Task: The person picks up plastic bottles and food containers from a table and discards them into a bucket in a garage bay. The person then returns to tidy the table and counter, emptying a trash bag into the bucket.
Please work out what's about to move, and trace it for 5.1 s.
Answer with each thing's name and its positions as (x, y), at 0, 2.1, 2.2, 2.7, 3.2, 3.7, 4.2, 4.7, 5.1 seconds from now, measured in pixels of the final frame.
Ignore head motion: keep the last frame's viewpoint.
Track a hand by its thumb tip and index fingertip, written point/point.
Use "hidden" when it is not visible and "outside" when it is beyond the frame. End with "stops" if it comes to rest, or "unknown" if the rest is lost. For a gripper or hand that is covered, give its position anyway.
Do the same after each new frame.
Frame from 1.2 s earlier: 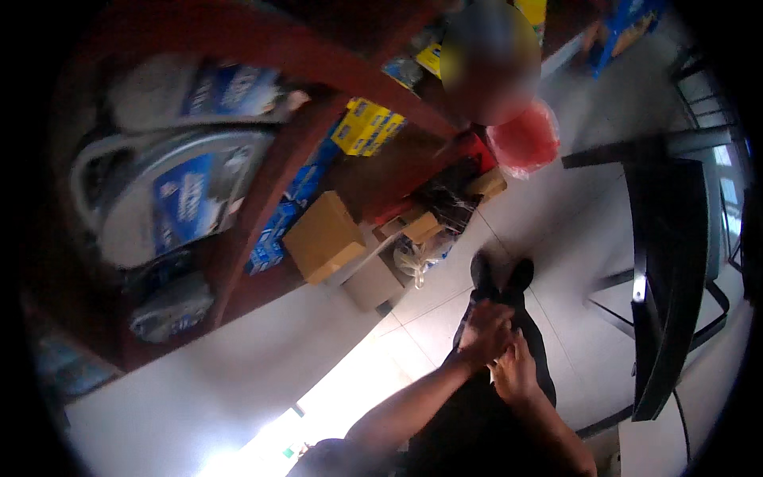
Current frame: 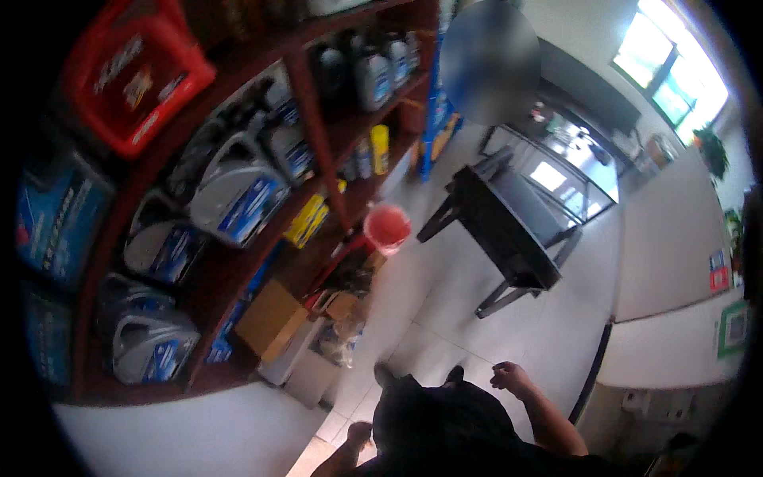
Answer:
blue and gray cloth: (600, 155) (600, 155) (600, 155) (600, 155) (602, 157) (596, 200) (621, 197) (648, 281) (644, 342)
left hand: (375, 427)/(372, 429) (578, 234)/(579, 237) (584, 226)/(585, 229) (594, 188)/(591, 189) (625, 230)/(621, 234) (630, 203)/(626, 203) (633, 231)/(627, 231) (647, 285)/(643, 290) (648, 327)/(642, 337)
right hand: (498, 371)/(495, 371) (636, 303)/(636, 303) (651, 270)/(649, 271) (633, 198)/(630, 199) (604, 159)/(603, 154) (600, 198)/(598, 201) (632, 200)/(628, 199) (662, 269)/(662, 272) (662, 331)/(660, 338)

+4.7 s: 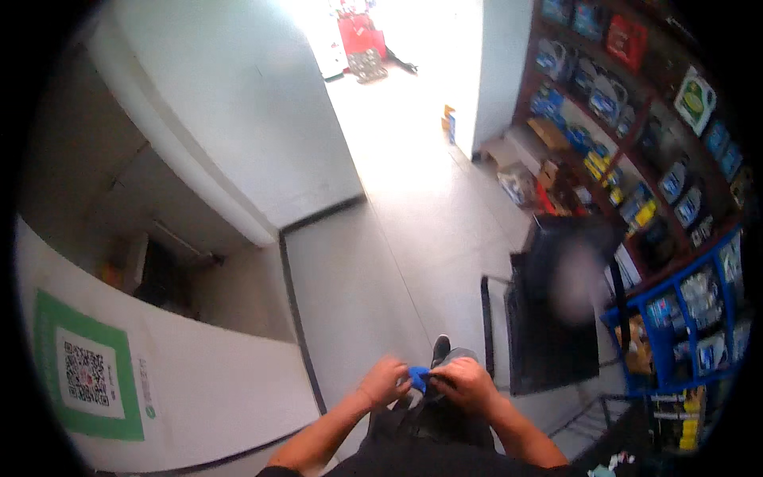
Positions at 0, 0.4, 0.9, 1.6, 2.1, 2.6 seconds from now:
blue and gray cloth: (420, 380) (381, 266) (302, 227) (204, 206) (153, 261) (123, 250)
left hand: (409, 387)/(412, 372) (387, 297)/(382, 285) (305, 217)/(300, 218) (207, 222)/(213, 229) (151, 262)/(160, 266) (123, 248)/(127, 250)
right hand: (438, 382)/(436, 373) (379, 273)/(373, 266) (329, 229)/(331, 226) (203, 207)/(205, 215) (154, 238)/(155, 244) (112, 230)/(113, 233)

